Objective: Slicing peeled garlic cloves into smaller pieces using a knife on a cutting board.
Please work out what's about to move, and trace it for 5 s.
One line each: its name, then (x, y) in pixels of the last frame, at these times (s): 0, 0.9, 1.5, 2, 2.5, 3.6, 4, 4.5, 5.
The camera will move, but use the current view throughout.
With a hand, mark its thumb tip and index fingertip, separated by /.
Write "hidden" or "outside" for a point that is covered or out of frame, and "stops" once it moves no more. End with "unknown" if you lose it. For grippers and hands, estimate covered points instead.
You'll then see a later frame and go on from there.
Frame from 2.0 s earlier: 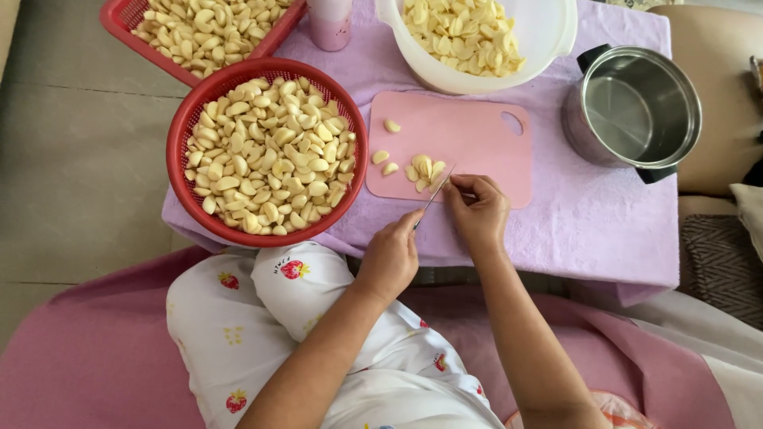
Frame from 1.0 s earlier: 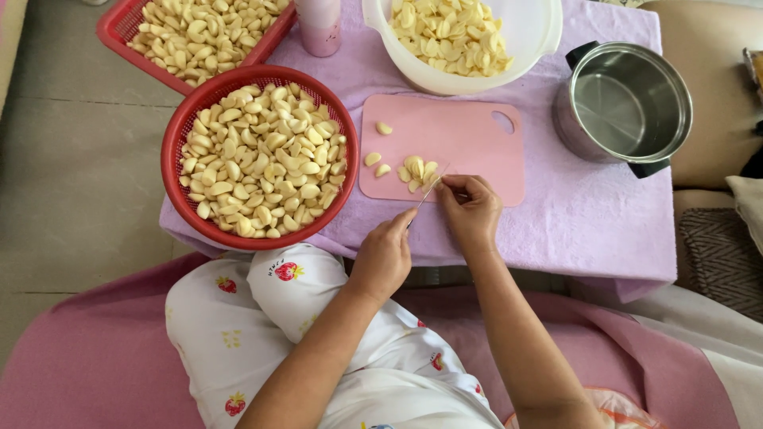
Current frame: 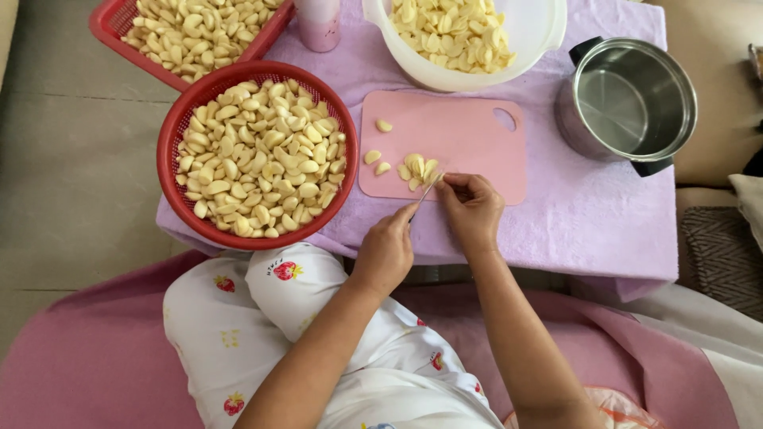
small kitchen knife: (422, 198) (429, 194) (425, 193) (426, 196) (434, 187) (435, 186) (422, 201) (426, 196) (427, 193)

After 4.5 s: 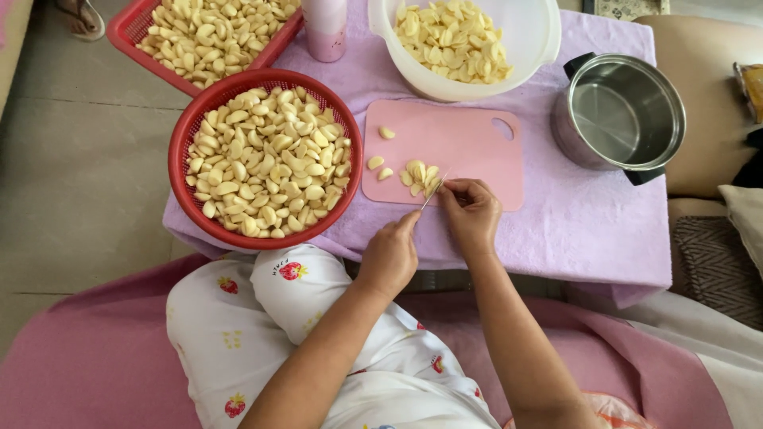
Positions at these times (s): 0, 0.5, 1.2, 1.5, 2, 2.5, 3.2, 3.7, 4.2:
left hand: (408, 233)/(419, 212) (411, 230)/(422, 206) (418, 222)/(427, 199) (409, 238)/(419, 214) (412, 229)/(421, 207) (414, 230)/(423, 206) (408, 238)/(418, 213) stops

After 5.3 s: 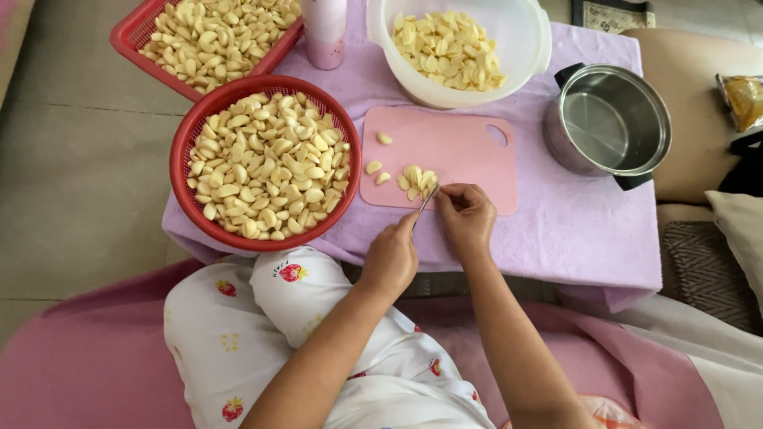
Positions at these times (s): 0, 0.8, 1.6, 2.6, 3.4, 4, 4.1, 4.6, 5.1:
peeled garlic clove: (436, 189) (434, 190) (436, 188) (436, 188) (410, 174) hidden hidden hidden hidden
peeled garlic clove: (384, 138) (384, 138) (384, 138) (384, 138) (384, 138) (384, 138) (381, 136) (441, 182) (437, 189)
right hand: (439, 194)/(445, 191) (436, 194)/(441, 191) (439, 195)/(443, 190) (440, 195)/(442, 190) (412, 177)/(419, 170) (372, 110)/(364, 97) (378, 133)/(370, 124) (444, 185)/(447, 175) (441, 196)/(447, 185)

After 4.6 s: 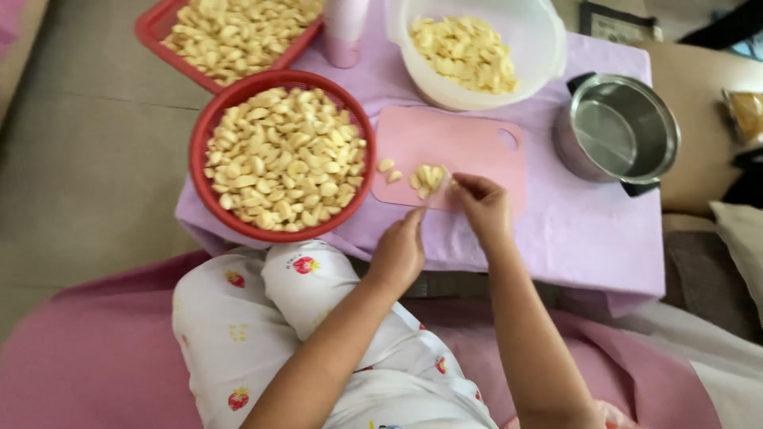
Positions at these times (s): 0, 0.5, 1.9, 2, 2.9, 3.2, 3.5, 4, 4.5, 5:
small kitchen knife: (429, 203) (432, 210) (440, 199) (439, 202) (441, 201) (443, 195) (436, 205) (439, 204) (441, 202) (443, 197)

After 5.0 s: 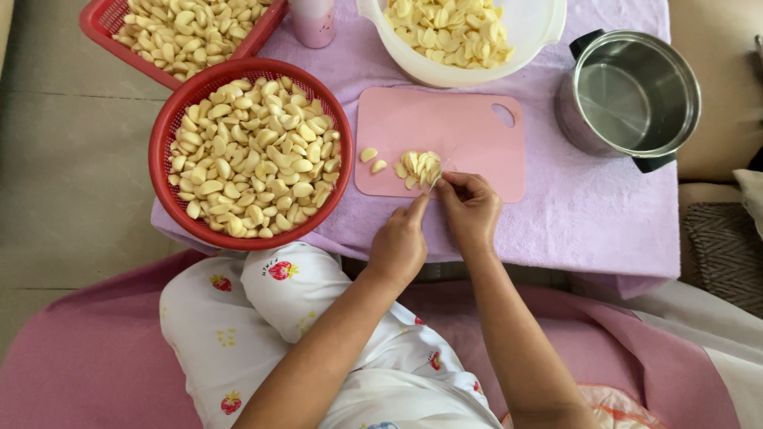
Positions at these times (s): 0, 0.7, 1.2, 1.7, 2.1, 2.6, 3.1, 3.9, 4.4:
small kitchen knife: (432, 186) (425, 197) (428, 192) (434, 184) (420, 200) (425, 197) (431, 191) (420, 200) (425, 198)
left hand: (414, 224)/(425, 194) (405, 235)/(416, 208) (409, 230)/(419, 205) (420, 221)/(426, 192) (405, 233)/(413, 208) (406, 232)/(417, 207) (412, 229)/(421, 202) (405, 232)/(416, 210) (406, 237)/(416, 212)

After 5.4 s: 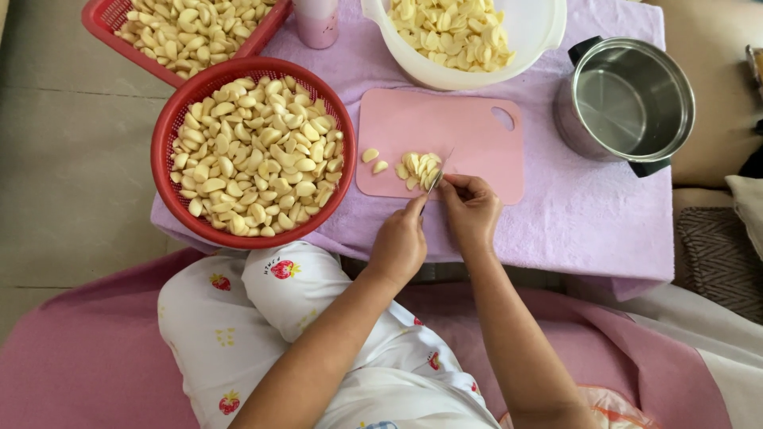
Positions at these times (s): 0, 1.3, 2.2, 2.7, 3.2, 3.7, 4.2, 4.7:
small kitchen knife: (430, 189) (431, 193) (432, 191) (422, 200) (413, 212) (415, 214) (419, 197) (423, 199)
peeled garlic clove: (439, 179) (441, 179) (440, 177) (443, 179) (331, 135) hidden hidden hidden
peeled garlic clove: (379, 167) (379, 167) (379, 167) (379, 167) (379, 167) (382, 168) (440, 183) (439, 182)
left hand: (418, 219)/(425, 195) (415, 229)/(423, 204) stops
right hand: (441, 181)/(447, 178) (442, 182)/(447, 179) (444, 181)/(448, 178) (442, 183)/(449, 176) (340, 134)/(347, 125) (382, 174)/(376, 162) (445, 185)/(441, 179) (442, 190)/(450, 182)

